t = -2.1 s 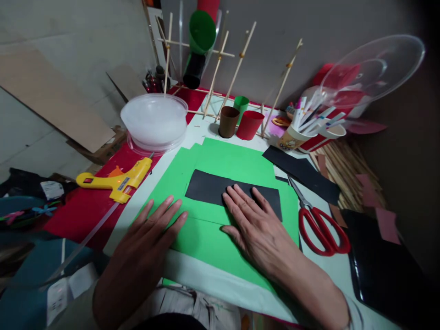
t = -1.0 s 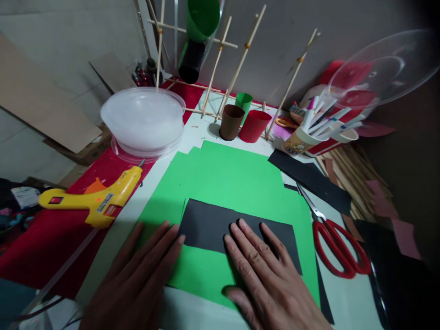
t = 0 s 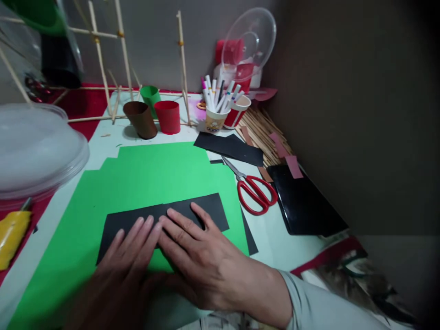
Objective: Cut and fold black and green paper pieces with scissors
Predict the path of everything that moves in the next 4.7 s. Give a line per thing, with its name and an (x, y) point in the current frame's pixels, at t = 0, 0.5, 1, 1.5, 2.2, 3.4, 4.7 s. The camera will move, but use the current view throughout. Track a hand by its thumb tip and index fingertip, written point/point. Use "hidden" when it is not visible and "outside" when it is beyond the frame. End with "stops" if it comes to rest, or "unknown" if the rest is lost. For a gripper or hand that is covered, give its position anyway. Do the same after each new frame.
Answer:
black paper strip: (165, 225) (165, 225) (171, 223) (169, 215) (170, 219) hidden hidden
green paper sheet: (164, 188) (164, 188) (165, 185) (164, 185) (164, 186) (137, 229) (129, 219)
left hand: (151, 272)/(154, 240) (154, 267)/(165, 232) (173, 251)/(168, 218) (156, 232)/(162, 225) (172, 239)/(168, 214) unknown
right hand: (164, 279)/(155, 234) (209, 269)/(211, 211) (225, 226)/(214, 216) (223, 208)/(220, 209) (224, 218)/(219, 221) unknown

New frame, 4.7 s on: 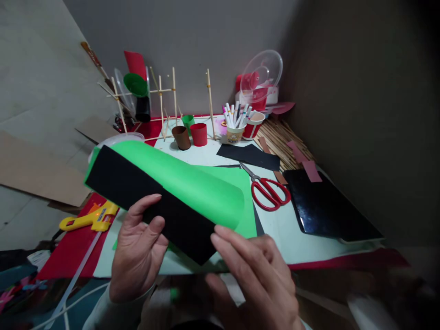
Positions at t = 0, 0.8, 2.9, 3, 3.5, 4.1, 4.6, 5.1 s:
black paper strip: (153, 204) (143, 193) (180, 202) (220, 180) (236, 180) (242, 189) stops
green paper sheet: (179, 183) (181, 178) (181, 179) (171, 192) (160, 198) (118, 182) (171, 194) (190, 214)
right hand: (213, 264)/(210, 237) (211, 270)/(194, 251) (231, 215)/(229, 197) (252, 204)/(254, 206) (257, 193)/(273, 174) (189, 206)/(190, 181) (228, 188)/(234, 154) (248, 194)/(243, 165)

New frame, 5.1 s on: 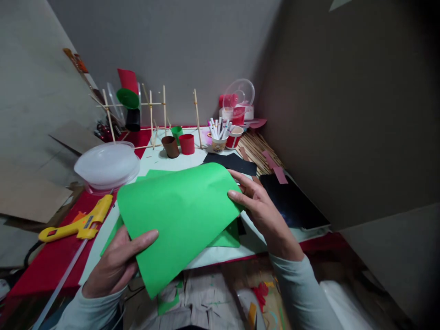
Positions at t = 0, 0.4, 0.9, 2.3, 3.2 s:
green paper sheet: (180, 213) (184, 197) (181, 199) (174, 214) (181, 217)
left hand: (159, 226)/(155, 203) (161, 213)/(157, 196) (141, 228)/(131, 211) (143, 220)/(128, 196) (134, 247)/(125, 255)
right hand: (228, 193)/(225, 170) (230, 197)/(228, 175) (212, 217)/(221, 192) (216, 228)/(218, 200) (213, 257)/(214, 241)

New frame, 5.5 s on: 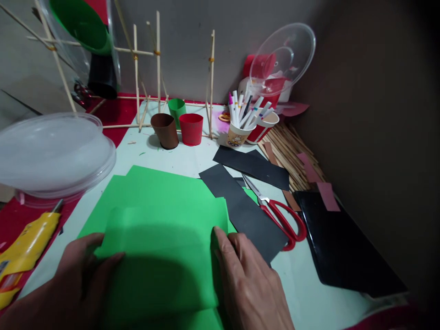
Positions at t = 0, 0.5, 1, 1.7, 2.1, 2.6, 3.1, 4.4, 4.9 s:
green paper sheet: (165, 252) (170, 256) (171, 259) (159, 262) (174, 267) (173, 268) outside hidden outside
right hand: (231, 263)/(215, 229) (230, 260)/(217, 230) (202, 257)/(189, 228) (184, 262)/(182, 224) (179, 226)/(186, 201) (181, 212)/(181, 215) (191, 236)/(198, 240) (223, 232)/(214, 238) (228, 238)/(221, 245)

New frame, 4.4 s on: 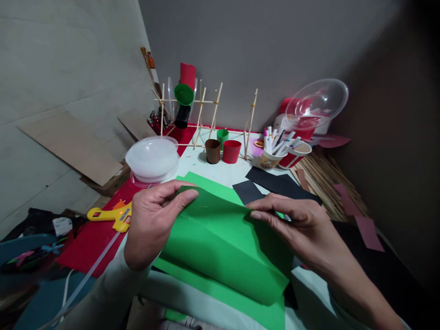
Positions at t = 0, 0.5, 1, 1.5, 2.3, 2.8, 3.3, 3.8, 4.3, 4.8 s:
green paper sheet: (219, 246) (224, 242) (242, 245) (218, 254) (219, 256) (217, 255) (213, 256) stops
left hand: (195, 191)/(198, 191) (200, 191)/(206, 180) (218, 237)/(256, 226) (192, 296)/(207, 297) (224, 258)/(237, 240) (227, 261)/(228, 221) (216, 244)/(212, 211) (217, 238)/(221, 213) (232, 250)/(246, 228) (188, 225)/(192, 201)
right hand: (251, 213)/(246, 215) (254, 216)/(249, 220) (297, 270)/(259, 227) outside/(210, 297) (236, 259)/(234, 230) (230, 258)/(240, 227) (229, 260)/(245, 229) stops

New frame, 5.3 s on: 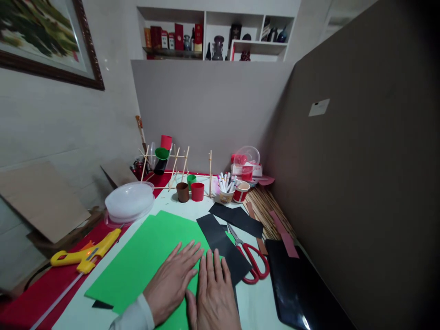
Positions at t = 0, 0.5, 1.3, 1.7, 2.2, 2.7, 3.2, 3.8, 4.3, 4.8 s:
left hand: (195, 270)/(210, 251) (197, 269)/(206, 251) (195, 268)/(203, 249) (195, 267)/(203, 249) (173, 270)/(179, 244) (169, 271)/(171, 241) (170, 270)/(169, 240) (171, 284)/(185, 259) (166, 289)/(184, 262) (168, 288)/(185, 261)
right hand: (184, 286)/(200, 258) (186, 288)/(202, 259) (187, 288)/(199, 257) (186, 288)/(200, 255) (186, 289)/(203, 256) (186, 296)/(203, 257) (187, 298)/(205, 258) outside/(181, 296) (183, 315)/(183, 321) (179, 323)/(183, 328)

